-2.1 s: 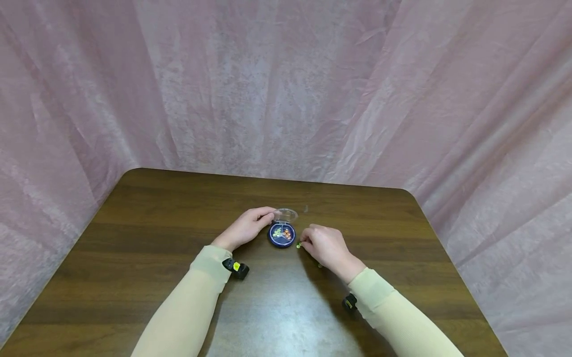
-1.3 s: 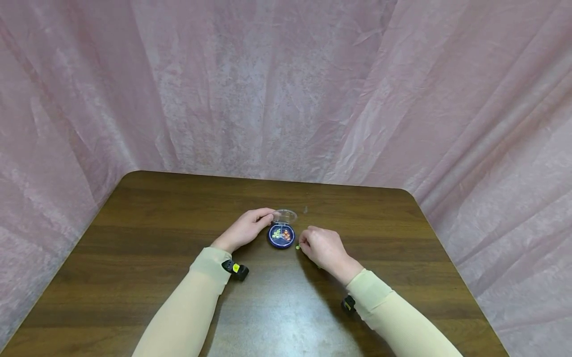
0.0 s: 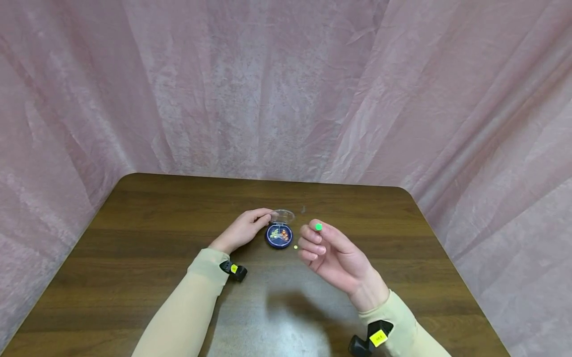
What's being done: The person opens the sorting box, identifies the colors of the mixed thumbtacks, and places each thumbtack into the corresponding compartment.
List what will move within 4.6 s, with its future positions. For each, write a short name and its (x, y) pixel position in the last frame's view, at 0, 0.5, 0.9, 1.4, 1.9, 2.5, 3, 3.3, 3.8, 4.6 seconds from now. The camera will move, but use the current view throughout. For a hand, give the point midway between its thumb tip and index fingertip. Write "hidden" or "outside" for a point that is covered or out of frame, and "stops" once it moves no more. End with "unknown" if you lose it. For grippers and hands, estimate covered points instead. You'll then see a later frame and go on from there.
green thumbtack: (318, 227) (303, 228) (285, 237) hidden hidden (280, 239) stops
right hand: (319, 232) (301, 232) (285, 237) (278, 238) (281, 236) (295, 245) (293, 245) (293, 246) (286, 247) unknown

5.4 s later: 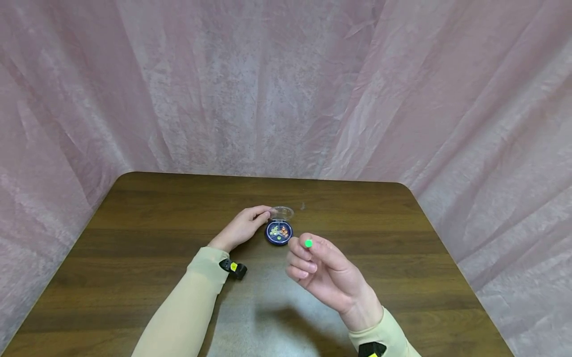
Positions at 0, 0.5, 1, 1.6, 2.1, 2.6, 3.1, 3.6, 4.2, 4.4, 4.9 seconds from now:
green thumbtack: (308, 243) (287, 244) hidden hidden (282, 239) stops
green thumbtack: hidden hidden hidden hidden hidden (318, 262) (318, 262) (317, 263) (315, 261) (312, 258) (309, 249)
right hand: (308, 249) (287, 245) (283, 235) (281, 237) (286, 238) (312, 250) (316, 259) (317, 263) (318, 259) (310, 258) (308, 252)

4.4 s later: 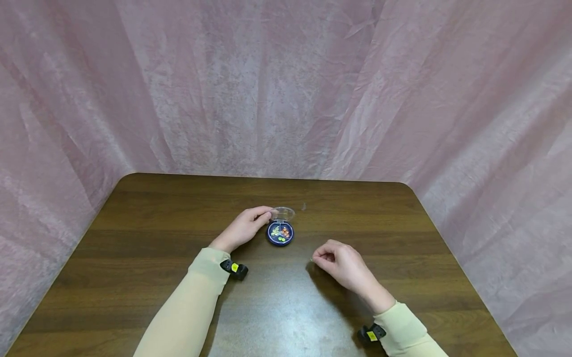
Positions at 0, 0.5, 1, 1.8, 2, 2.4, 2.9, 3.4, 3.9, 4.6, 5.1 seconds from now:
green thumbtack: (313, 259) (310, 249) (317, 243) (286, 235) hidden hidden hidden hidden hidden hidden hidden
right hand: (311, 259) (308, 252) (317, 249) (285, 239) (283, 235) (277, 235) (278, 237) (282, 237) (319, 249) (337, 259) (333, 259)

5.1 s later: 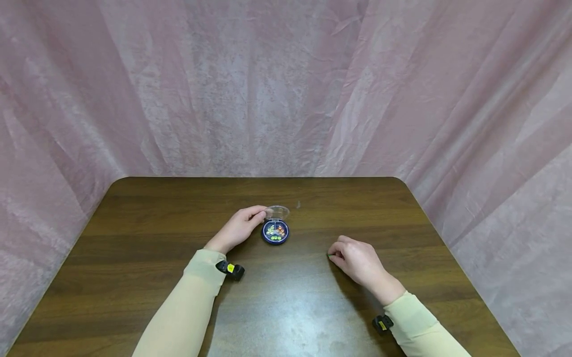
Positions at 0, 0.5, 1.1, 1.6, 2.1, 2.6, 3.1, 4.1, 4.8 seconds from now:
green thumbtack: (328, 255) (327, 256) (328, 252) (327, 252) (327, 253) (327, 252) (326, 252) (322, 239) hidden
right hand: (328, 256) (327, 254) (329, 251) (328, 251) (330, 252) (329, 253) (328, 252) (320, 244) unknown

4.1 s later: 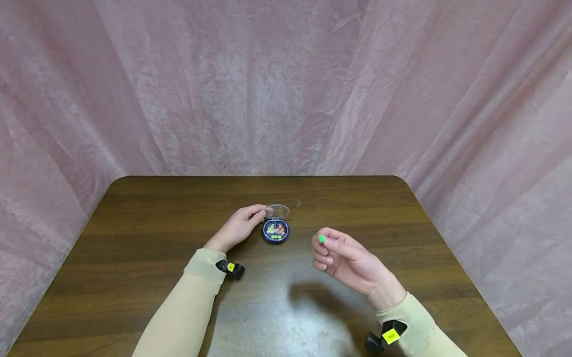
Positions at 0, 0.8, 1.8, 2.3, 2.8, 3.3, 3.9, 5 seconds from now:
green thumbtack: hidden hidden hidden hidden (344, 267) (344, 267) (341, 266) (317, 257)

